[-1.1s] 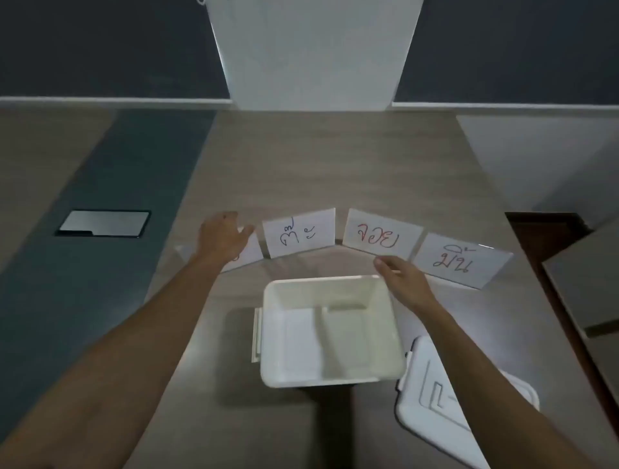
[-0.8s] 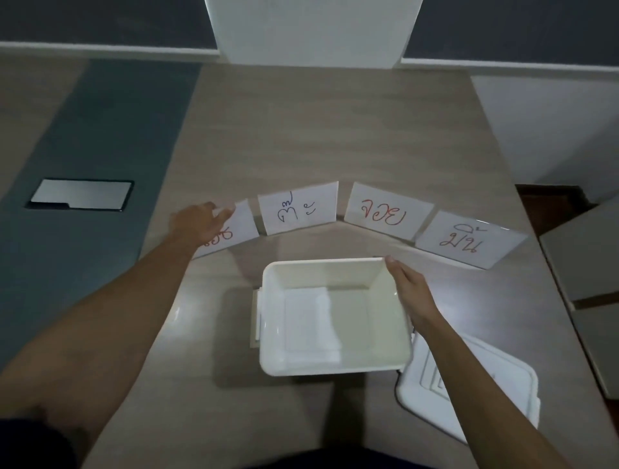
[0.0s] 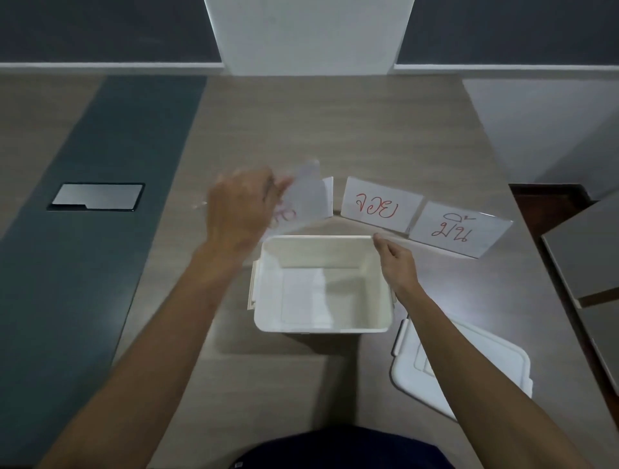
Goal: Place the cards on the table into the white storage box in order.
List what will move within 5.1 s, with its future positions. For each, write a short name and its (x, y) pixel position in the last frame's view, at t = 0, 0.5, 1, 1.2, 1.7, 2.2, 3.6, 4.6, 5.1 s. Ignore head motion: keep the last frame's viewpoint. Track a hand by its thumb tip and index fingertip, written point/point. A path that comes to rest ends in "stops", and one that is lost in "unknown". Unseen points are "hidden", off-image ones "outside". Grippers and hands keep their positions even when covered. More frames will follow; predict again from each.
white name card with blue writing: (327, 196) (327, 196) (327, 196) (307, 182) (331, 145) (343, 309) hidden hidden hidden
white card with red จอย: (380, 205) (380, 205) (380, 205) (380, 205) (380, 205) (380, 205) (344, 188) (320, 302) hidden
left hand: (285, 176)/(262, 195) (350, 304)/(322, 327) (315, 193)/(312, 189) (308, 190)/(299, 179) (302, 163)/(302, 155) (333, 292)/(318, 305) (272, 242)/(274, 224) (270, 244)/(272, 225) (283, 238)/(284, 220)
right hand: (377, 235)/(367, 243) (377, 236)/(369, 244) (382, 232)/(377, 247) (380, 232)/(374, 246) (381, 231)/(371, 244) (382, 232)/(373, 239) (366, 180)/(358, 167) (320, 294)/(327, 311) (448, 219)/(466, 200)

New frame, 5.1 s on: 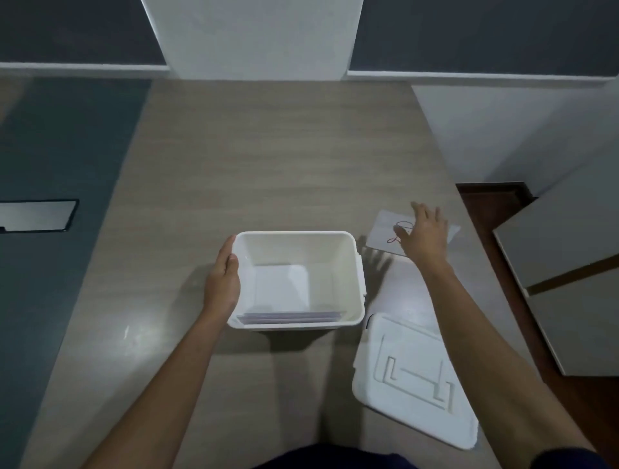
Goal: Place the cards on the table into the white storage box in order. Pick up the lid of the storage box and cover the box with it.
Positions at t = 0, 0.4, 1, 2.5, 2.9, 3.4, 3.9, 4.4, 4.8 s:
white card with red มิ้น: (408, 234) (392, 221) (292, 299) hidden hidden hidden hidden hidden hidden
white storage box lid: (418, 379) (418, 379) (418, 379) (432, 385) (439, 383) (473, 365) (372, 282) (296, 278) (294, 270)
white storage box: (296, 279) (296, 279) (296, 279) (296, 279) (296, 279) (296, 279) (296, 279) (296, 279) (295, 301)
left hand: (231, 256)/(233, 237) (233, 255)/(234, 236) (232, 254)/(234, 235) (410, 351)/(390, 328) (414, 357)/(379, 332) (443, 328)/(421, 314) (331, 258)/(299, 237) (260, 275)/(232, 259) (253, 266)/(239, 278)
right hand: (399, 227)/(416, 207) (399, 213)/(402, 210) (291, 281)/(291, 279) (457, 397)/(486, 374) (468, 400)/(504, 384) (509, 371)/(531, 377) (416, 279)/(434, 271) (334, 269)/(357, 259) (336, 256)/(347, 276)

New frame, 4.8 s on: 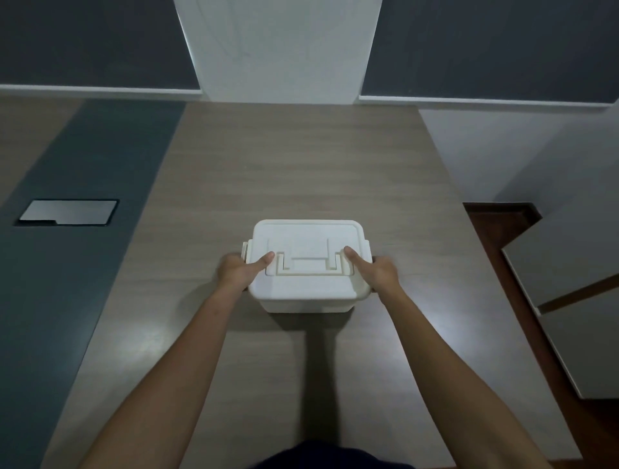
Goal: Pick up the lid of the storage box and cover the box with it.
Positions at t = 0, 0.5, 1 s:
white storage box lid: (309, 259) (308, 254) (306, 228)
white storage box: (309, 288) (308, 281) (306, 256)
left hand: (272, 254)/(259, 266) (268, 249)/(251, 249) (270, 225)/(253, 226)
right hand: (346, 248)/(356, 269) (349, 245)/(368, 241) (345, 220)/(364, 214)

